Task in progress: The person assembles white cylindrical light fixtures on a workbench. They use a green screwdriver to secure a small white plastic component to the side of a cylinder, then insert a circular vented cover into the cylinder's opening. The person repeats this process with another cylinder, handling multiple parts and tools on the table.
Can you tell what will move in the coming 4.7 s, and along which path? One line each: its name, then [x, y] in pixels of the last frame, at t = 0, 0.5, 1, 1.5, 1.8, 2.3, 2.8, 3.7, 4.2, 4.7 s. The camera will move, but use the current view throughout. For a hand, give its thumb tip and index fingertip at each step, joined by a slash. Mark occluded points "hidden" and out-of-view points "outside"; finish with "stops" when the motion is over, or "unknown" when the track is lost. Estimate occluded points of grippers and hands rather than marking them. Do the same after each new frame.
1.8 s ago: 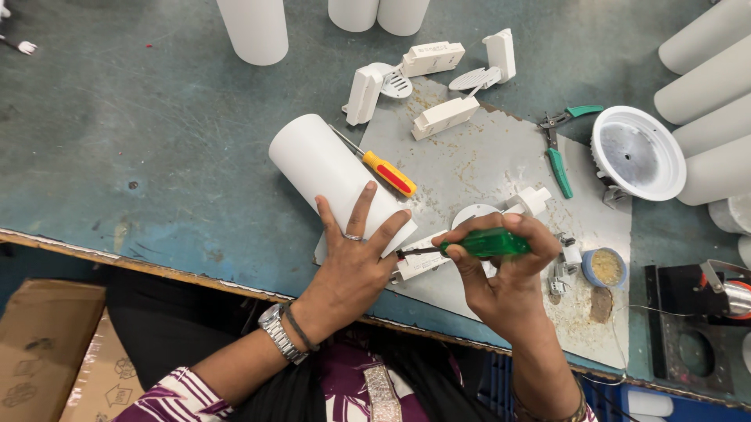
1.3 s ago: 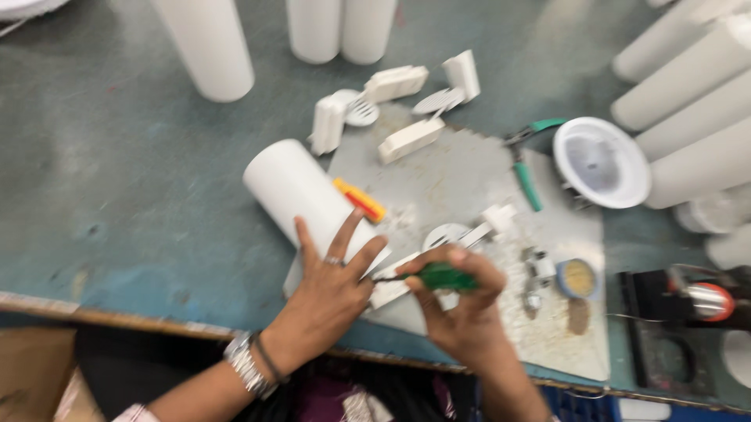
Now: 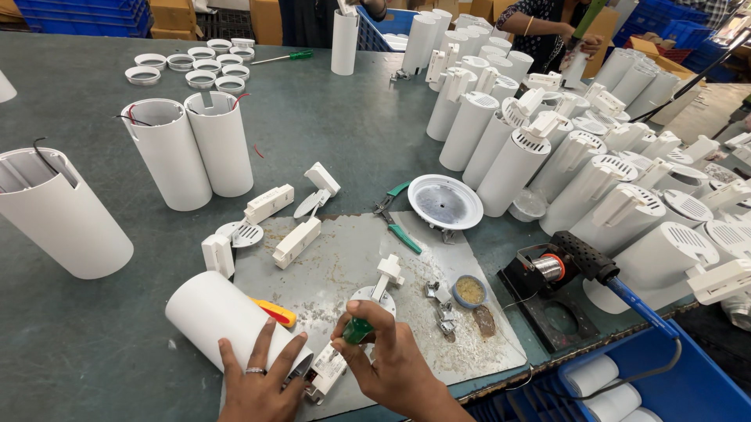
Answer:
green-handled screwdriver: [354, 333] [357, 336] [371, 334] [372, 333] [374, 334] [374, 332] [374, 332] [377, 332] [365, 341] [360, 342]
left hand: [306, 386]/[298, 381] [308, 383]/[307, 379] [294, 390]/[293, 387] [310, 390]/[303, 395] [310, 399]/[303, 395] [296, 397]/[297, 393] [303, 392]/[306, 388] [313, 393]/[307, 395] stops
right hand: [337, 344]/[353, 304] [340, 345]/[358, 307] [354, 344]/[377, 308] [354, 344]/[379, 308] [355, 342]/[382, 309] [356, 341]/[381, 305] [354, 343]/[380, 305] [358, 341]/[388, 305] [353, 355]/[370, 315] [348, 359]/[360, 318]

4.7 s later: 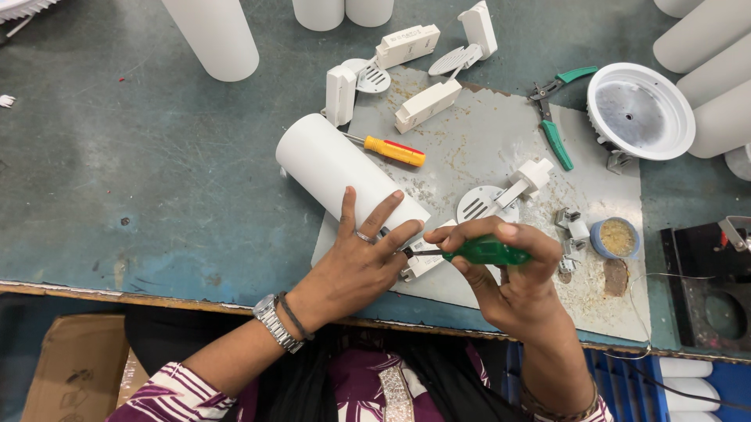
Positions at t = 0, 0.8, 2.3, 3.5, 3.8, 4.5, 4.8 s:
green-handled screwdriver: [479, 251] [477, 258] [481, 259] [497, 243] [506, 246] [511, 248] [516, 248]
left hand: [397, 267]/[393, 266] [399, 268]/[389, 268] [403, 275]/[402, 253] [400, 262]/[405, 253] [388, 268]/[399, 254] [401, 267]/[395, 270] [409, 267]/[410, 256]
right hand: [453, 258]/[498, 228] [453, 267]/[498, 252] [441, 262]/[483, 244] [457, 236]/[491, 220] [473, 243]/[524, 226] [490, 242]/[556, 232] [493, 242]/[561, 233]

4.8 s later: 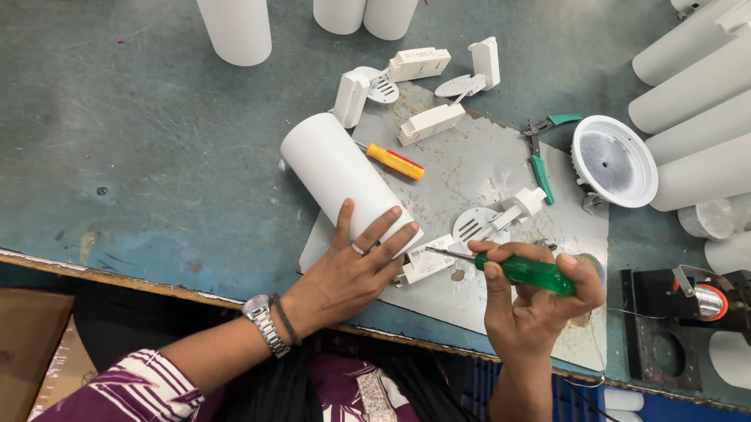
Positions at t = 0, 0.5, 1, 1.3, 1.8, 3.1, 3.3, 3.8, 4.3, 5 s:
white cylindrical light housing: [347, 185] [344, 185] [334, 186] [335, 177] [337, 177] [290, 226] [302, 232] [302, 219] [289, 201] [297, 212]
green-handled screwdriver: [513, 270] [511, 267] [531, 203] [473, 157] [464, 158] stops
white rectangular LED driver: [427, 259] [427, 259] [427, 259] [427, 259] [427, 259] [405, 246] [406, 244] [401, 243] [424, 241] [424, 241]
left hand: [395, 277]/[397, 266] [382, 280]/[386, 265] [401, 292]/[377, 259] [394, 276]/[375, 250] [393, 277]/[385, 246] [318, 269]/[348, 202] [332, 278]/[374, 207] [351, 261]/[389, 207] [335, 250]/[365, 196] [364, 262]/[370, 207]
right hand: [485, 262]/[551, 261] [483, 261]/[548, 255] [510, 194]/[538, 194] [465, 174]/[466, 171] [448, 206]/[443, 205] [386, 257]/[392, 226] [390, 254]/[397, 222] [384, 256]/[392, 228] [524, 275]/[531, 271] [495, 298]/[509, 284]

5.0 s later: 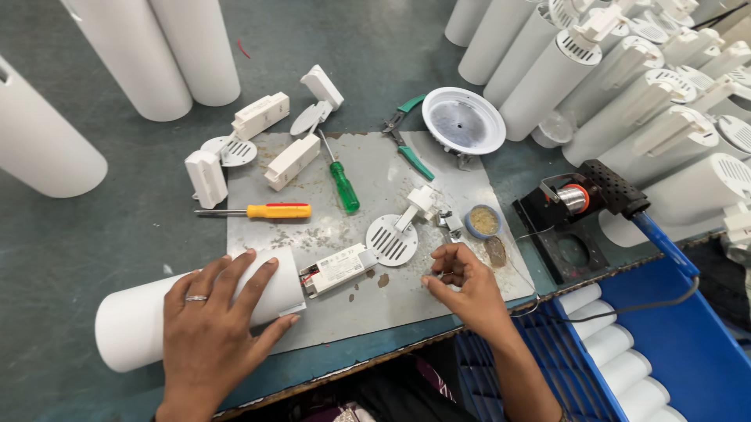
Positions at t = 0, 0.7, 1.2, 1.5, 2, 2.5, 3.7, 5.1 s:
white cylindrical light housing: [199, 308] [210, 308] [211, 309] [210, 305] [210, 302] [209, 300] [208, 289] [217, 285]
green-handled screwdriver: [341, 179] [341, 179] [341, 179] [341, 179] [341, 179] [341, 179] [341, 179] [426, 227]
white rectangular LED driver: [338, 268] [338, 268] [326, 275] [323, 279] [324, 276] [322, 280] [343, 263] [332, 255]
small grey slot insert: [447, 267] [372, 267] [325, 251] [321, 266] [312, 290] [309, 291] hidden [299, 292]
left hand: [292, 317]/[271, 265] [298, 320]/[276, 268] [299, 319]/[276, 268] [298, 313]/[271, 259] [297, 311]/[270, 254] [298, 307]/[270, 249] [289, 312]/[276, 232] [295, 308]/[275, 236]
right hand: [428, 280]/[434, 262] [370, 278]/[360, 254] [332, 271]/[317, 253] [332, 278]/[313, 256] [320, 282]/[310, 268] [319, 284]/[309, 275] [324, 313]/[313, 281] [374, 208]/[363, 241]

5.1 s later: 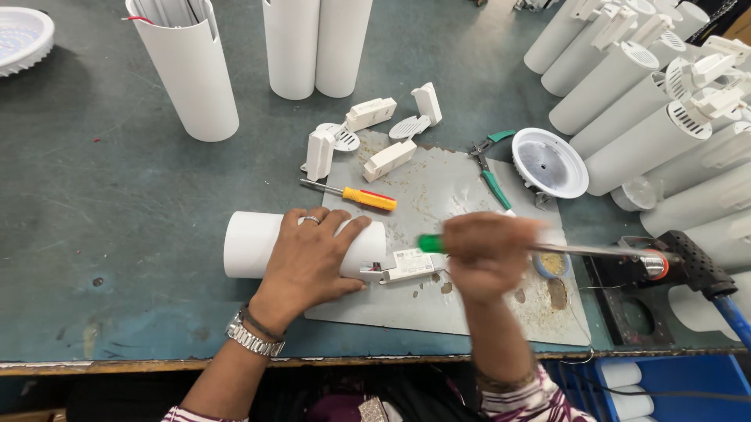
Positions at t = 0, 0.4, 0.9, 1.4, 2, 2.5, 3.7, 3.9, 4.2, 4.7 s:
white cylindrical light housing: [305, 247] [305, 246] [304, 245] [303, 249] [295, 246] [300, 252] [323, 232] [324, 233] [318, 236] hidden
green-handled screwdriver: [510, 246] [535, 254] [460, 231] [420, 281] [439, 289] [437, 290] [448, 286] stops
left hand: [363, 288]/[364, 218] [361, 287]/[364, 218] [359, 290]/[367, 218] [358, 291]/[367, 218] [357, 286]/[364, 213] [360, 282]/[364, 216] [375, 264]/[380, 219] [375, 265]/[378, 219] [369, 269]/[375, 224] unknown
right hand: [464, 217]/[442, 245] [558, 238]/[508, 269] [471, 211]/[447, 227] [413, 282]/[414, 277] [420, 298]/[421, 284] [439, 289]/[439, 278] [466, 259]/[467, 254] [462, 266]/[464, 258] [494, 236]/[511, 207] [481, 236]/[503, 188]

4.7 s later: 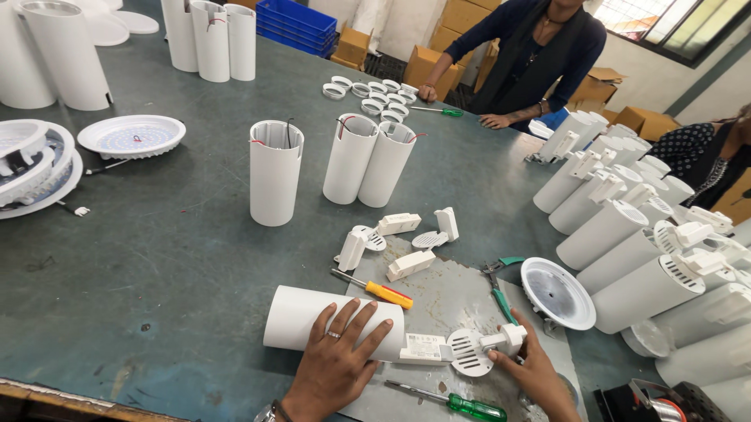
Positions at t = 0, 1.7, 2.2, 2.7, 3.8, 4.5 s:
white cylindrical light housing: hidden [330, 340] [339, 334] [325, 335] [294, 352] [290, 357]
white rectangular LED driver: [422, 348] hidden [398, 329] [343, 286] [291, 338] [290, 330]
round vented cover with track adapter: [481, 348] hidden [509, 320] [432, 296] [335, 278] [326, 272]

